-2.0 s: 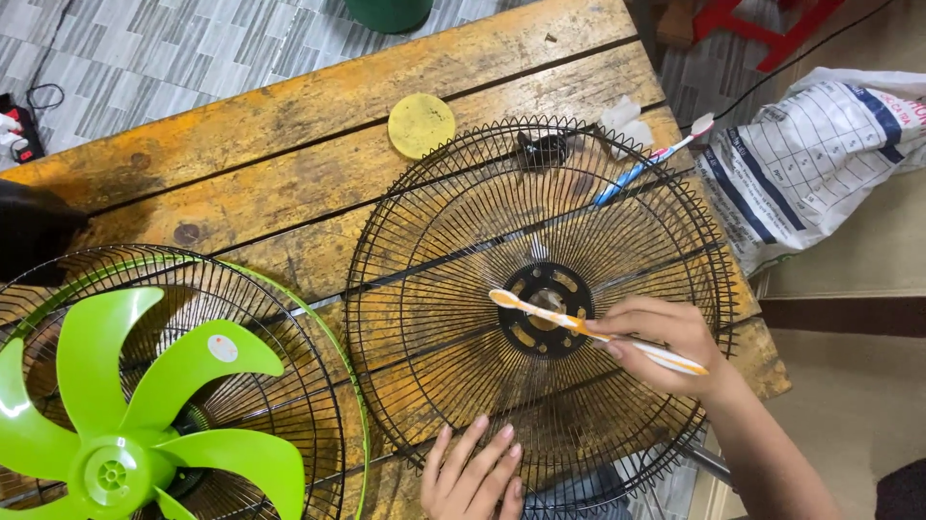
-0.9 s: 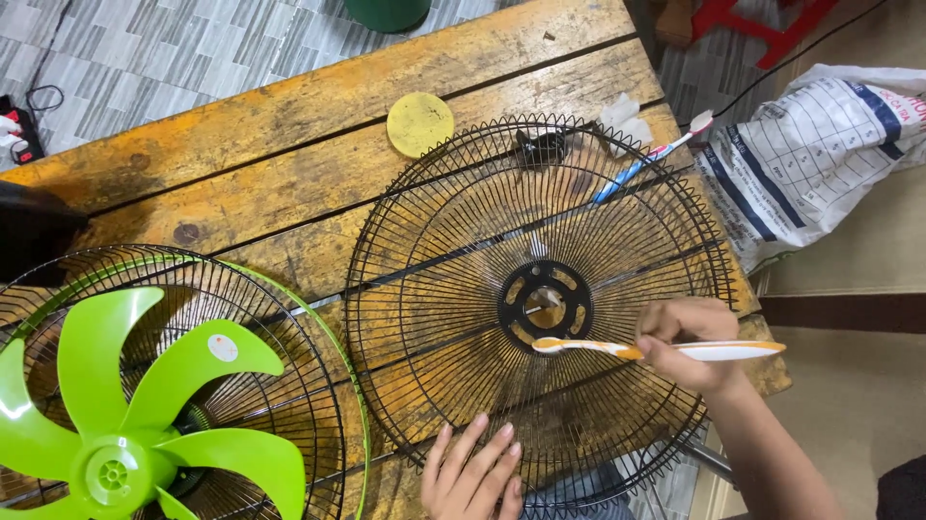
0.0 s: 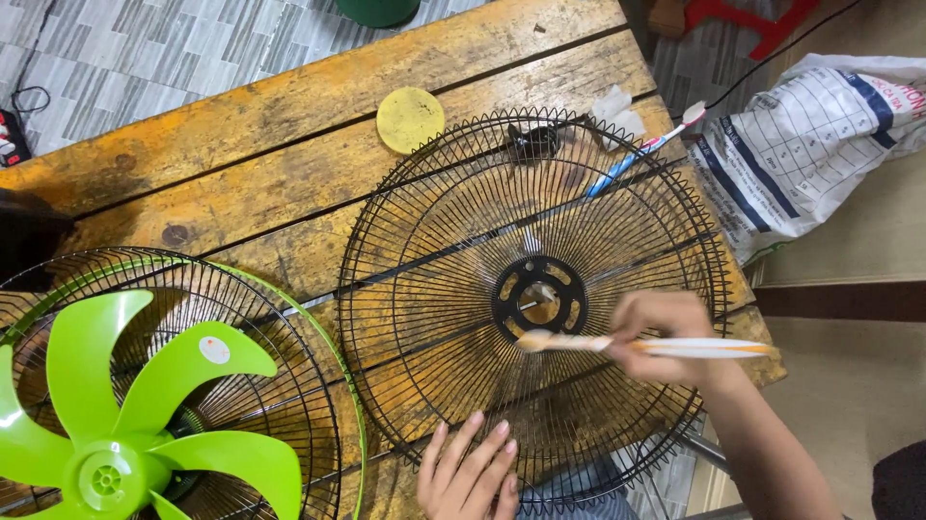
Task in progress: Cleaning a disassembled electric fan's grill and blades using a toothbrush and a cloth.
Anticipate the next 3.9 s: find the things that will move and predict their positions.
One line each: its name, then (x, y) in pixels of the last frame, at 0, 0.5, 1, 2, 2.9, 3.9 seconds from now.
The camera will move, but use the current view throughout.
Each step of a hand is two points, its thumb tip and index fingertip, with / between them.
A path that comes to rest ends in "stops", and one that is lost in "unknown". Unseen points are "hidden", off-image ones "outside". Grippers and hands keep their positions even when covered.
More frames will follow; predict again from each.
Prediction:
orange and white toothbrush: (644, 345) (663, 336) (654, 340) (684, 327) (669, 347) (689, 314)
right hand: (609, 355)/(626, 351) (626, 340)/(637, 341) (606, 343)/(642, 350) (631, 322)/(665, 327) (619, 345)/(654, 358) (637, 293)/(654, 304)

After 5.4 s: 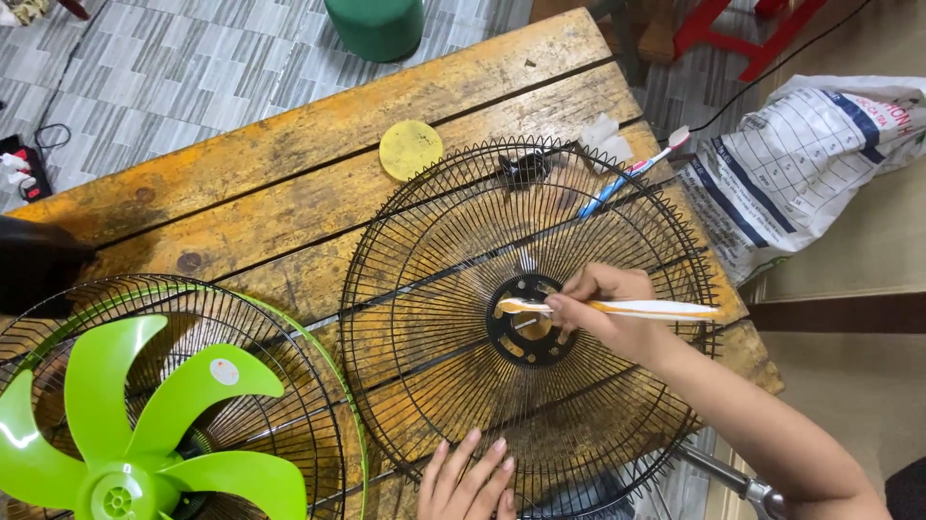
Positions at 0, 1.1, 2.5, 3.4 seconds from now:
orange and white toothbrush: (605, 308) (620, 292) (662, 288) (631, 286)
left hand: (512, 490)/(514, 469) (513, 488)/(514, 464) (513, 490)/(516, 470) (515, 471)/(513, 458)
right hand: (552, 309)/(572, 315) (569, 278)/(588, 291) (620, 290)/(647, 309) (583, 281)/(614, 305)

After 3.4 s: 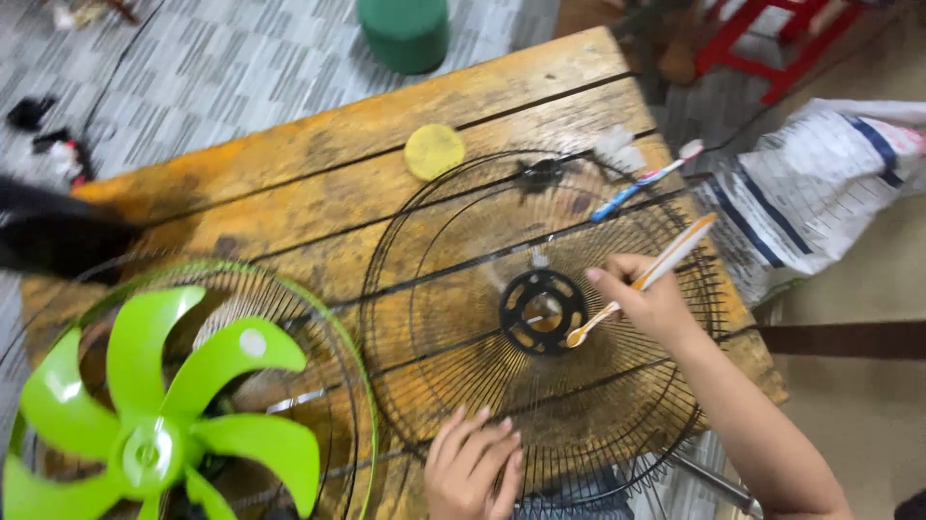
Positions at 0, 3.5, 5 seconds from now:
orange and white toothbrush: (639, 285) (577, 280) (591, 294)
left hand: (519, 456)/(517, 443) outside (503, 418)/(497, 389)
right hand: (593, 277)/(622, 302) (539, 283)/(565, 293) (564, 298)/(599, 301)

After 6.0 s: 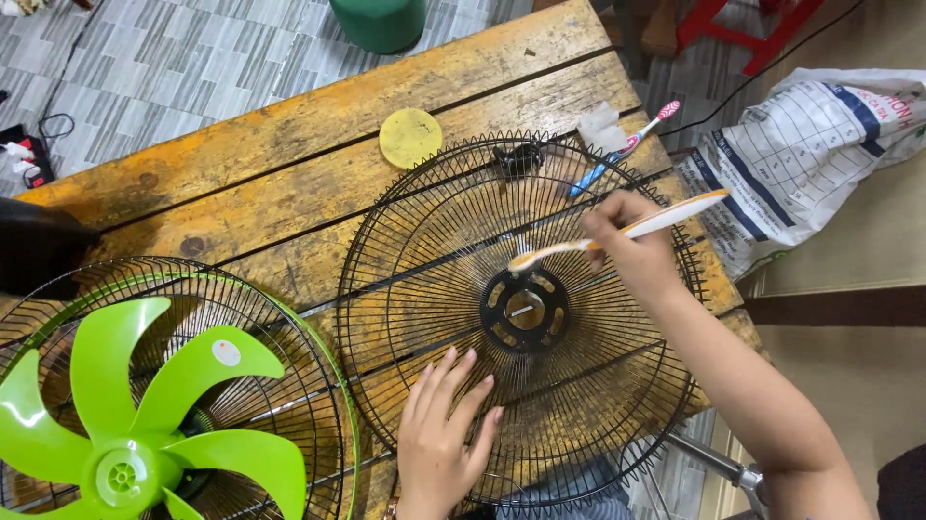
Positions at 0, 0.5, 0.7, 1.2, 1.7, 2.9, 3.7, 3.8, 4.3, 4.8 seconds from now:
orange and white toothbrush: (619, 234) (617, 253) (613, 253) (638, 247) (648, 225) (544, 256) (525, 263) (527, 266) (540, 261) (486, 348)
left hand: (499, 409)/(491, 382) (498, 411)/(491, 382) (499, 411)/(491, 383) (497, 411)/(492, 386) (487, 411)/(481, 392) (478, 435)/(435, 394) (479, 430)/(432, 393) (480, 428)/(434, 394) (479, 435)/(432, 398) (467, 431)/(430, 394)
right hand: (582, 217)/(593, 230) (577, 244)/(606, 261) (566, 246)/(582, 254) (608, 238)/(637, 256) (623, 200)/(614, 218) (572, 299)/(550, 264) (539, 290)/(534, 257) (543, 294)/(534, 261) (550, 277)/(544, 248) (505, 346)/(491, 327)

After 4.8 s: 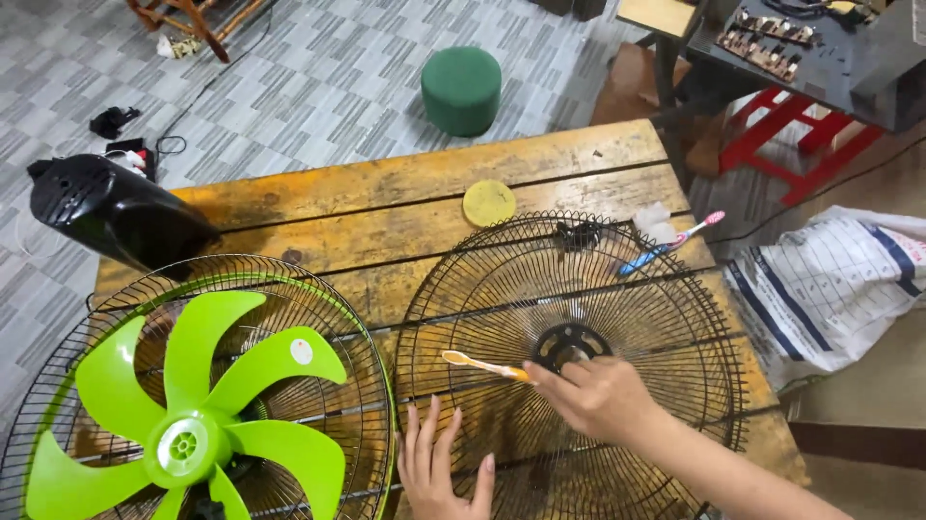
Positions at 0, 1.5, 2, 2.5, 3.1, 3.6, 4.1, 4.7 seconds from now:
orange and white toothbrush: (525, 377) (567, 316) (612, 299) (644, 286) (658, 286) (532, 349) (579, 433) (525, 397)
left hand: (490, 459)/(461, 416) (488, 439)/(460, 398) (475, 443)/(454, 401) (472, 439)/(453, 400) (472, 443)/(440, 401) (461, 439)/(431, 397) (461, 443)/(421, 404) (466, 450)/(424, 412)
right hand: (543, 378)/(533, 358) (603, 328)/(582, 302) unknown

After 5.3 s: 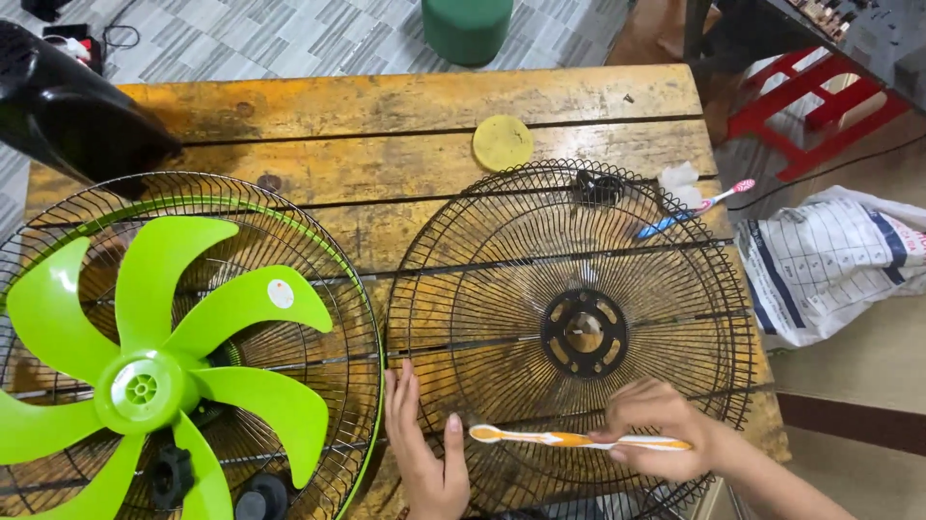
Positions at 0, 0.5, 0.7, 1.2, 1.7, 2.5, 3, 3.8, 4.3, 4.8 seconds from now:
orange and white toothbrush: (582, 439) (580, 265) (526, 343) (567, 457) (688, 436) (602, 332) (584, 332) (633, 334) (575, 351) (597, 357)
left hand: (455, 420)/(417, 379) (456, 422)/(413, 380) (451, 423)/(411, 381) (448, 421)/(414, 378) (465, 427)/(446, 383) (519, 448)/(452, 377) stops
right hand: (619, 453)/(616, 453) (593, 291)/(589, 279) (548, 363)/(549, 366) (600, 471)/(595, 479) (727, 451)/(720, 454) (611, 327)/(607, 328) (592, 321)/(591, 326) (636, 325)/(641, 329) (552, 349)/(580, 352) (571, 352)/(605, 362)

